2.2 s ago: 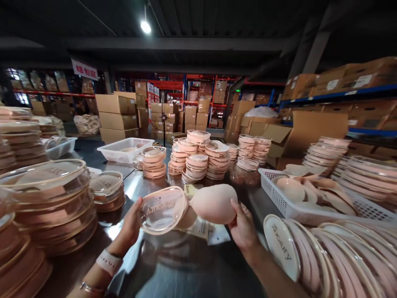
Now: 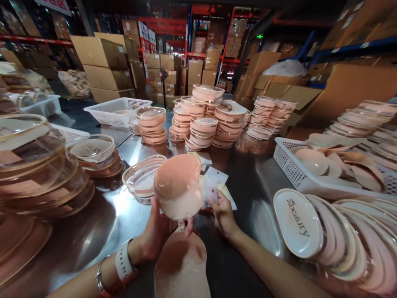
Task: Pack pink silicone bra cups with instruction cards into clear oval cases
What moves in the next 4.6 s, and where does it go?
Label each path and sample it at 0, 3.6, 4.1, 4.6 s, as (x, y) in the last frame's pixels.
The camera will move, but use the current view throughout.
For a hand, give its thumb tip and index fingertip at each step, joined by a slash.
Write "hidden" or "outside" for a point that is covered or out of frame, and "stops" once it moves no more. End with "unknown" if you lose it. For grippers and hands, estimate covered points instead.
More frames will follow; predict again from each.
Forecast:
clear oval case: (141, 177) (141, 177) (141, 176) (173, 177)
pink silicone bra cups: (179, 190) hidden hidden (208, 220)

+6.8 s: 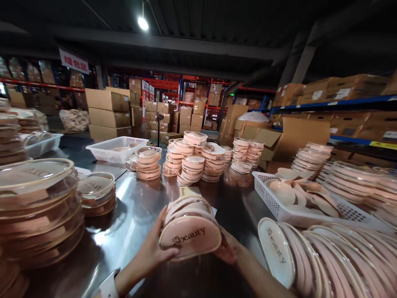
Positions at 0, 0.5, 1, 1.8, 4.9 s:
clear oval case: (190, 229) (194, 230) (189, 231) (184, 224) (93, 174)
pink silicone bra cups: (190, 233) (194, 233) (188, 235) (184, 225) hidden
clear oval case: (148, 154) (148, 154) (148, 154) (148, 154) (181, 224)
left hand: (176, 252)/(161, 207) (177, 250)/(173, 216) (180, 257)/(184, 224) (159, 250)/(191, 238) unknown

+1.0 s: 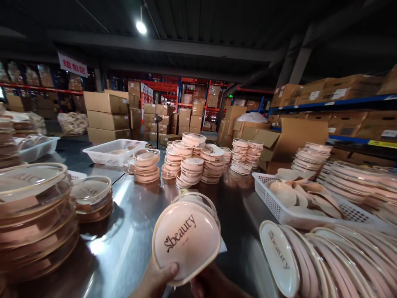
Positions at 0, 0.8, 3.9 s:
clear oval case: (187, 238) (182, 231) (87, 178)
pink silicone bra cups: (187, 241) (182, 230) hidden
clear oval case: (147, 156) (147, 156) (179, 229)
left hand: (178, 266)/(182, 229) (156, 257)/(189, 244) unknown

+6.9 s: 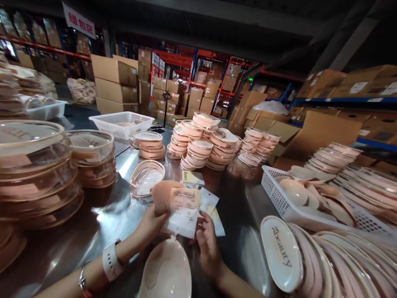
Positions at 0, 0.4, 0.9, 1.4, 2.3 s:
pink silicone bra cups: (166, 199) (179, 213) (140, 201) (185, 247) hidden
instruction card packet: (185, 211) (203, 210) (192, 205) (208, 223) (208, 223)
left hand: (175, 212)/(171, 209) (180, 221)/(176, 219) (157, 201)/(153, 220) (185, 230)/(171, 240) (145, 193)/(149, 191)
right hand: (197, 229)/(195, 213) (203, 212)/(202, 213) (200, 219)/(205, 206) (211, 242)/(202, 206) (287, 235)/(301, 231)

